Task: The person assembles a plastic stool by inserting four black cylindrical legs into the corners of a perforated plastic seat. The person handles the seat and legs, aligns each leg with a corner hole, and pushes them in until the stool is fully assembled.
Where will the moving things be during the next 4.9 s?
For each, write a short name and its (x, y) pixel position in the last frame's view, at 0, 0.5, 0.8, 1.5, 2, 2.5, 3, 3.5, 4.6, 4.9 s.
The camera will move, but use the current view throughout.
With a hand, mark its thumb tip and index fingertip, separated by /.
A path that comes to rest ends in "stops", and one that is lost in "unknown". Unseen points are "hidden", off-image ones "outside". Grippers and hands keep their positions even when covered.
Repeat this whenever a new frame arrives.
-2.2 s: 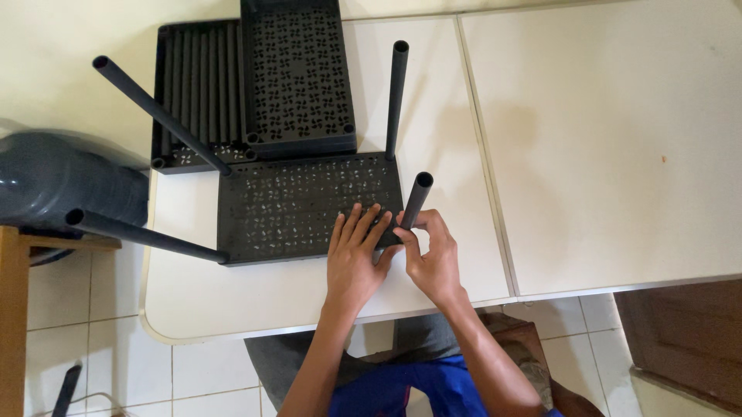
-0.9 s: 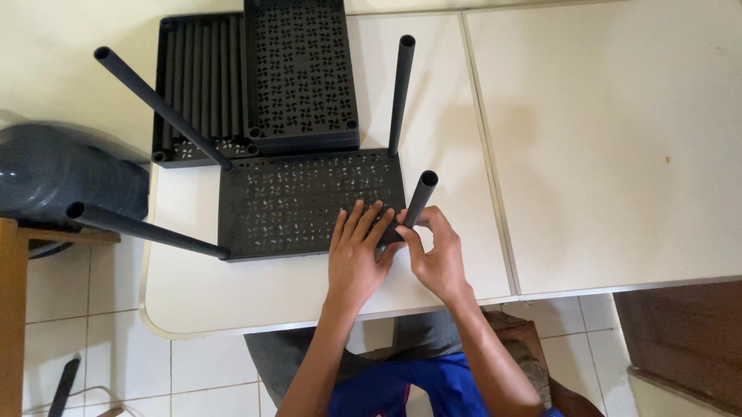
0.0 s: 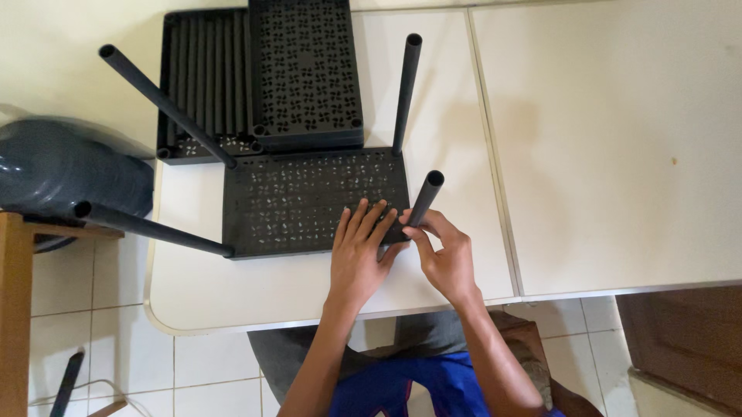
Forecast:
black perforated seat with four legs: (315, 203) (322, 201) (327, 202) (340, 208) (479, 175) (565, 142) (584, 133) (623, 137) (594, 140) (560, 134)
left hand: (405, 245)/(392, 213) (279, 259)/(255, 247) (184, 262)/(122, 256) (195, 249)/(171, 234) (339, 226)/(319, 205) (384, 222)/(369, 208) (403, 222)/(352, 201) (407, 209)/(374, 180) (462, 210)/(466, 184) (510, 208)/(523, 179)
right hand: (409, 228)/(409, 211) (414, 224)/(424, 194) (423, 220)/(430, 192) (444, 215)/(447, 197) (595, 189)/(609, 160) (586, 183)/(580, 142) (557, 210)/(531, 146) (528, 217)/(511, 156) (627, 204)/(695, 167) (595, 211)/(677, 171)

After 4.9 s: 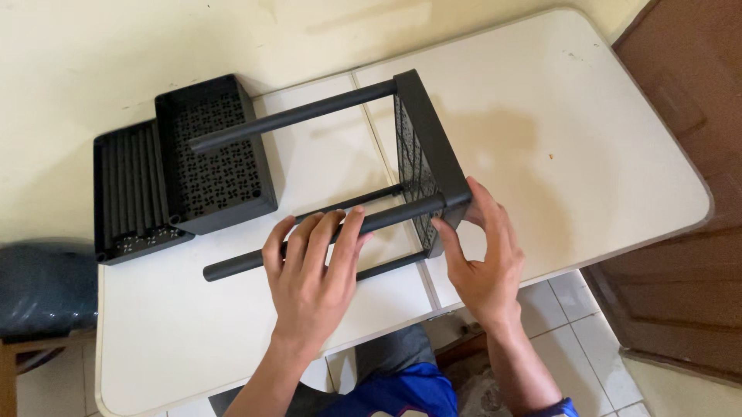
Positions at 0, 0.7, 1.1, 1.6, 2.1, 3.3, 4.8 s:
black perforated seat with four legs: (424, 160) (431, 163) (440, 161) (430, 177) stops
black perforated plastic tray: (213, 151) (213, 151) (213, 151) (213, 151) (213, 151) (204, 152) (162, 200)
left hand: (364, 236)/(356, 211) (383, 228)/(369, 211) (382, 232)/(376, 200) (305, 275)/(279, 251) (225, 326)/(194, 307) (202, 229)/(193, 208) (167, 302)/(166, 283)
right hand: (439, 223)/(475, 179) (440, 220)/(474, 182) (447, 215)/(491, 180) (397, 266)/(424, 240) (269, 318)/(260, 292) (241, 220)/(227, 200) (231, 259)/(214, 253)

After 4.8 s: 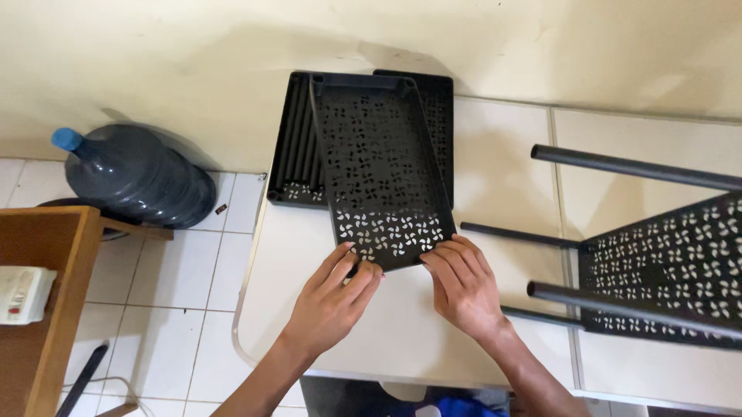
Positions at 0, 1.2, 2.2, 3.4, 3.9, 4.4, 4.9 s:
black perforated plastic tray: (380, 171) (392, 332) (412, 339) (407, 351) (410, 352) (401, 338) (404, 335)
left hand: (368, 286)/(376, 267) (302, 315)/(296, 290) (304, 374)/(304, 358) (295, 383)/(293, 373) (298, 392)/(295, 375) (305, 385)/(294, 375) (313, 381)/(301, 375)
right hand: (431, 265)/(426, 254) (495, 392)/(474, 387) (524, 354)/(529, 320) (540, 381)/(538, 359) (564, 380)/(535, 347) (514, 367)/(525, 336) (508, 359)/(514, 328)

